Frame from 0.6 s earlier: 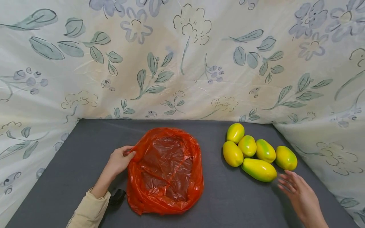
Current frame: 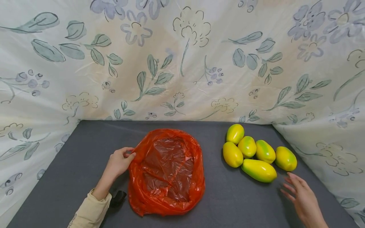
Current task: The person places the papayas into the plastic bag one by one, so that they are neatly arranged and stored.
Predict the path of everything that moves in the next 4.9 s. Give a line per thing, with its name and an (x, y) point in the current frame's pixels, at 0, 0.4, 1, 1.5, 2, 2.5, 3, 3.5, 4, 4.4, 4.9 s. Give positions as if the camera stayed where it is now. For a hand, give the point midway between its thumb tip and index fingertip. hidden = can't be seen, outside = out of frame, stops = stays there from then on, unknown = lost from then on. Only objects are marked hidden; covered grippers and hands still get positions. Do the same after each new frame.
yellow-green papaya: (260, 170) (260, 170) (260, 170) (258, 171) (258, 170) (258, 170) (261, 171) (266, 169) (268, 165) (266, 160) (260, 155)
right hand: (292, 171) (283, 170) (274, 165) (273, 166) (273, 167) (272, 166) (275, 167) (280, 165) (283, 162) (281, 159) (274, 154)

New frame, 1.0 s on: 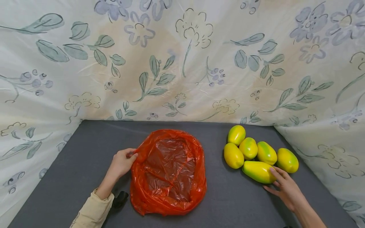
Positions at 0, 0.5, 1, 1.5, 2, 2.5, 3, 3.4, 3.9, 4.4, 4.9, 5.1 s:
yellow-green papaya: (259, 172) (259, 172) (259, 172) (259, 172) (262, 172) (268, 170) (269, 166) (268, 162) (261, 157) (246, 150) (232, 146) (227, 144)
right hand: (276, 167) (275, 168) (275, 168) (273, 168) (276, 169) (282, 167) (284, 163) (283, 161) (276, 155) (260, 148) (245, 142) (239, 140)

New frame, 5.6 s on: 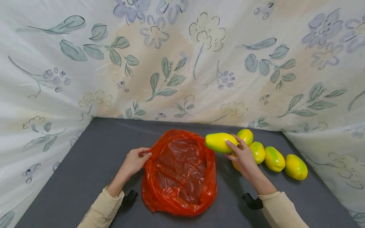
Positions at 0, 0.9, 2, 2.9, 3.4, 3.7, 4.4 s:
yellow-green papaya: (221, 143) (203, 140) (177, 147) (173, 148) (175, 149) stops
left hand: (152, 153) (152, 155) (156, 156) stops
right hand: (232, 137) (213, 135) (186, 140) (185, 140) (185, 141) (185, 141) (188, 141)

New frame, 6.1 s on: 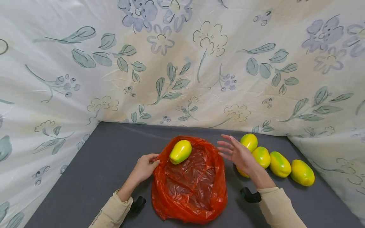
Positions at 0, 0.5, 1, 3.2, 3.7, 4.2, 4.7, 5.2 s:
right hand: (227, 137) (246, 135) (258, 138) unknown

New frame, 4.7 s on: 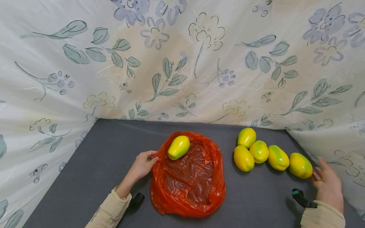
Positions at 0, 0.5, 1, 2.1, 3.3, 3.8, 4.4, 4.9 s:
yellow-green papaya: (301, 165) (301, 165) (300, 166) (303, 159) (289, 135) (273, 136) (252, 138) (243, 139)
right hand: (324, 161) (312, 158) (308, 159) (313, 155) (301, 132) (284, 131) (262, 132) (253, 132)

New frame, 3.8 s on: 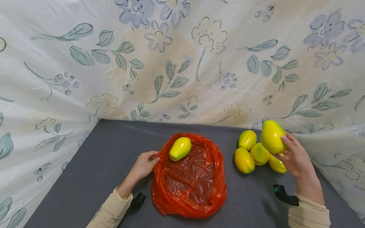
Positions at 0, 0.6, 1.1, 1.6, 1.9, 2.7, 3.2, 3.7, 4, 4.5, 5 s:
yellow-green papaya: (274, 137) (253, 139) (245, 141) (235, 143) (228, 146) (208, 155) (196, 162) (188, 167) (184, 170) (179, 171) (175, 171)
right hand: (285, 133) (263, 134) (254, 134) (243, 137) (235, 140) (213, 149) (198, 155) (190, 160) (185, 163) (180, 164) (178, 165)

